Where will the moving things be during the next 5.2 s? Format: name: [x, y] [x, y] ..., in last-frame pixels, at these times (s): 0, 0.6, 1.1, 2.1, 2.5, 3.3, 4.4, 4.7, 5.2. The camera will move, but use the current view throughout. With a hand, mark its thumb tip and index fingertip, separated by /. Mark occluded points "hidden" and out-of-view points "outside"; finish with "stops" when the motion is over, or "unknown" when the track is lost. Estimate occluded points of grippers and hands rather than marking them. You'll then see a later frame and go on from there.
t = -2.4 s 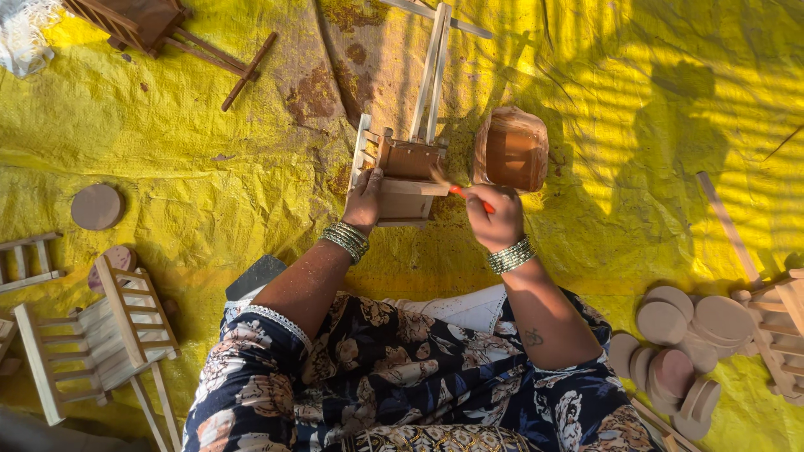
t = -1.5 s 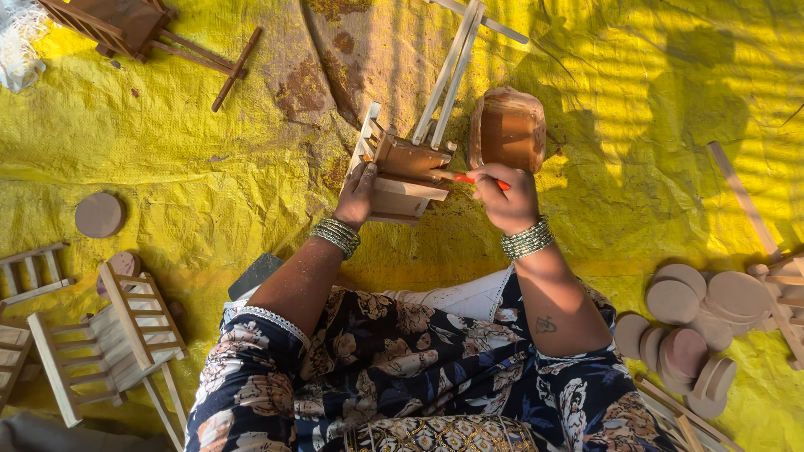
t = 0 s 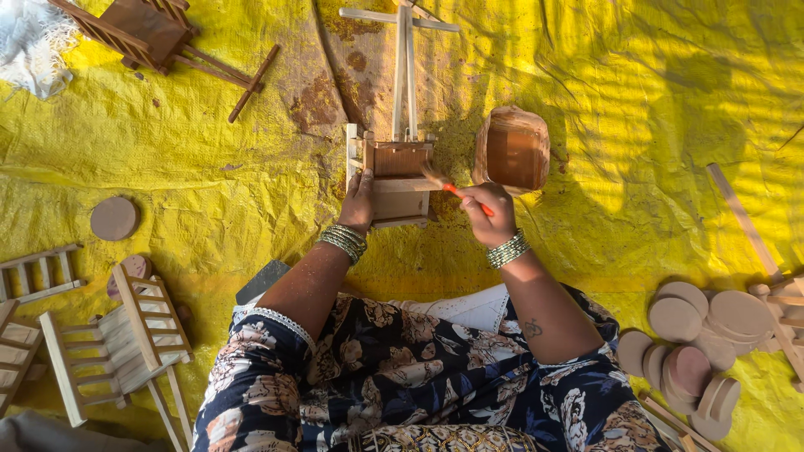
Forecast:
partly painted wooden toy cart: [397, 178] [399, 178] [399, 178] [402, 176] [400, 176] [417, 182] [428, 185] stops
orange-handled paintbrush: [455, 191] [432, 190] [422, 190] [433, 184] [417, 179] [447, 177] [469, 187] [469, 181] [474, 178]
left hand: [368, 171]/[359, 172] [373, 176]/[366, 174] [373, 174]/[371, 175] [373, 174]/[370, 169] [368, 175]/[371, 179] [386, 180]/[383, 176] [420, 191]/[408, 177] stops
right hand: [466, 195]/[460, 191] [441, 201]/[436, 192] [433, 205]/[428, 193] [447, 199]/[443, 186] [436, 201]/[431, 187] [471, 188]/[463, 180] [473, 195]/[474, 187] stops

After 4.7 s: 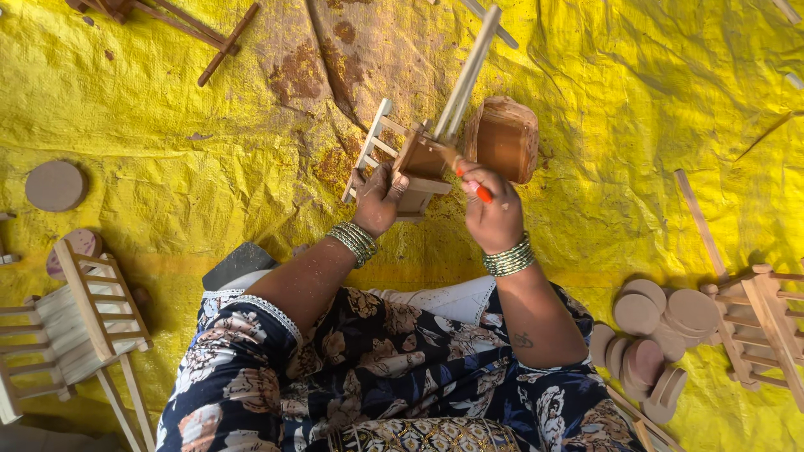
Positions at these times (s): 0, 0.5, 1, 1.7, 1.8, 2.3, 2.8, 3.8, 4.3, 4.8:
partly painted wooden toy cart: [416, 173] [414, 172] [406, 167] [394, 169] [395, 168] [391, 165] [383, 167] [378, 168] [378, 168] [384, 175]
orange-handled paintbrush: [461, 171] [467, 168] [464, 164] [433, 173] [433, 173] [438, 168] [442, 160] [405, 185] [394, 191] [460, 158]
left hand: [405, 179]/[392, 164] [404, 175]/[393, 163] [390, 170]/[384, 159] [377, 166]/[369, 165] [376, 165]/[368, 164] [372, 162]/[366, 163] [356, 162]/[359, 158] [355, 168]/[359, 166] [352, 164]/[363, 164] [353, 156]/[357, 164]
right hand: [465, 182]/[467, 175] [468, 182]/[471, 176] [468, 173]/[472, 169] [429, 189]/[436, 186] [434, 189]/[440, 188] [441, 184]/[446, 183] [449, 171]/[456, 171] [408, 189]/[419, 190] [400, 197]/[410, 197] [464, 170]/[475, 168]

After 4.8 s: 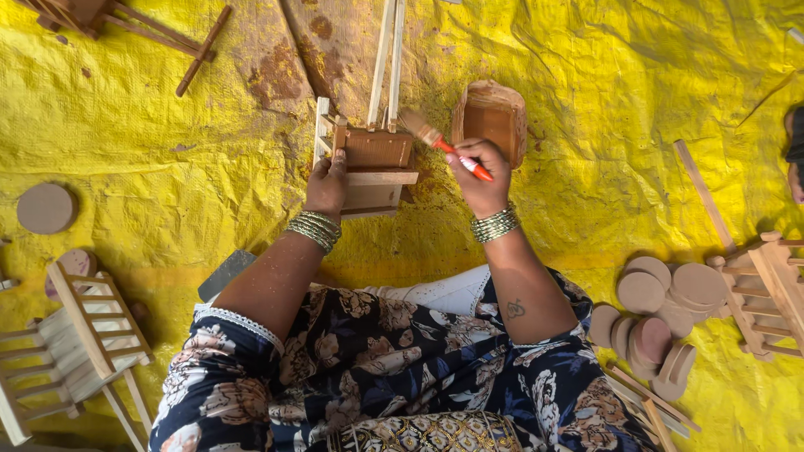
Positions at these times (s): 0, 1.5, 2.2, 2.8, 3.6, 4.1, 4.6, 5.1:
orange-handled paintbrush: [446, 147] [403, 171] [388, 176] [400, 182] [438, 175] [428, 179] [417, 179] [453, 163]
left hand: [340, 154]/[346, 161] [321, 151]/[346, 155] [327, 153]/[339, 159] [325, 153]/[339, 159] [328, 158]/[348, 161] stops
right hand: [452, 158]/[462, 156] [404, 193]/[412, 188] [395, 196]/[400, 193] [408, 187]/[415, 184] [444, 178]/[452, 173] [437, 183]/[445, 178] [418, 191]/[427, 189] [450, 171]/[457, 168]

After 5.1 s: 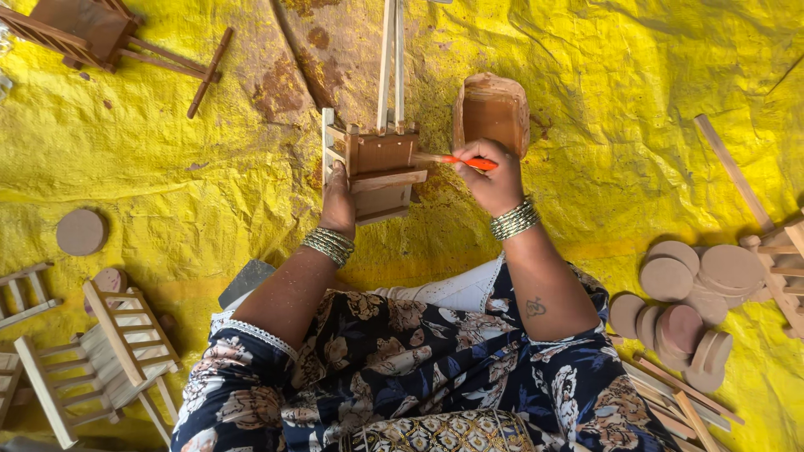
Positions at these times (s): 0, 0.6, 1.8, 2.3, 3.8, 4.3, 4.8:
partly painted wooden toy cart: [379, 173] [377, 171] [364, 162] [366, 160] [378, 160] stops
orange-handled paintbrush: [455, 159] [422, 173] [368, 186] [373, 192] [405, 165] [399, 172] [403, 166]
left hand: [335, 163]/[345, 162] [348, 167]/[341, 168] [329, 166]/[348, 168] [331, 162]/[353, 166] [345, 155]/[345, 153] [351, 154]/[348, 156] [353, 161]/[345, 163]
right hand: [452, 167]/[460, 163] [435, 176]/[443, 172] [385, 208]/[372, 201] [387, 206]/[376, 199] [416, 188]/[411, 184] [405, 191]/[402, 185] [409, 187]/[409, 186]

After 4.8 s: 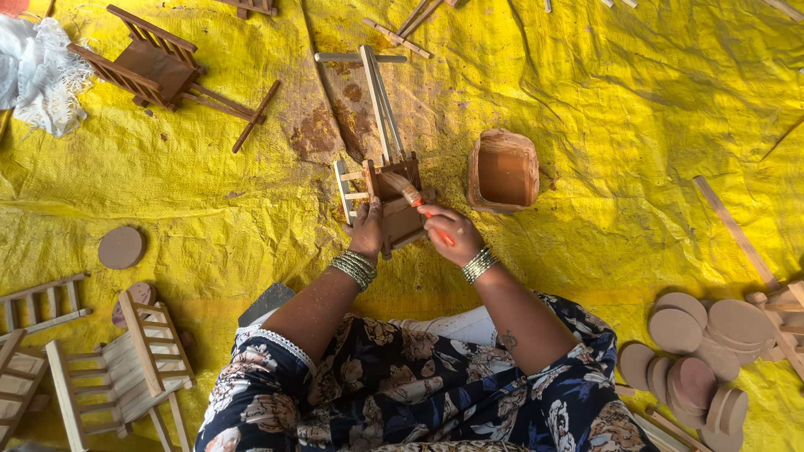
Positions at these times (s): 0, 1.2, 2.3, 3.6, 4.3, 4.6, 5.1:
partly painted wooden toy cart: [394, 201] [395, 199] [397, 199] [392, 207] [381, 195] stops
orange-handled paintbrush: [422, 208] [435, 203] [420, 207] [540, 181] [539, 193] [493, 193] [453, 205]
right hand: [427, 228]/[427, 227] [437, 218]/[437, 216] [423, 224]/[427, 226] [557, 167]/[557, 169] [565, 175]/[564, 179] [521, 174]/[513, 180] [458, 193]/[461, 193]

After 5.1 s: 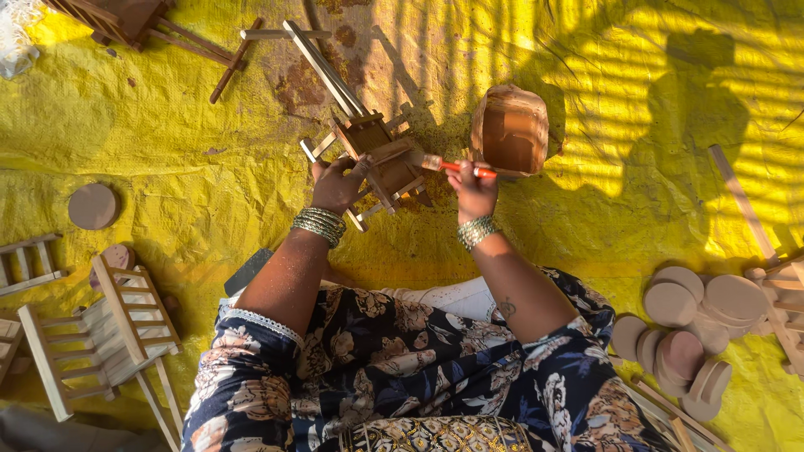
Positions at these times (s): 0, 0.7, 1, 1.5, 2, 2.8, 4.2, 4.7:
orange-handled paintbrush: [452, 167] [431, 172] [440, 172] [412, 198] [438, 166] stops
left hand: [366, 164]/[355, 165] [366, 163]/[310, 136] [360, 168]/[311, 147] [358, 171]/[337, 141] [362, 172]/[325, 143] [361, 167]/[331, 137] [364, 184]/[344, 140] [365, 183]/[346, 140]
right hand: [458, 154]/[461, 154] [444, 165]/[444, 160] [448, 170]/[448, 164] [424, 201]/[422, 194] [441, 167]/[443, 157] [445, 162]/[444, 156] [442, 179]/[439, 168] [447, 179]/[445, 168]

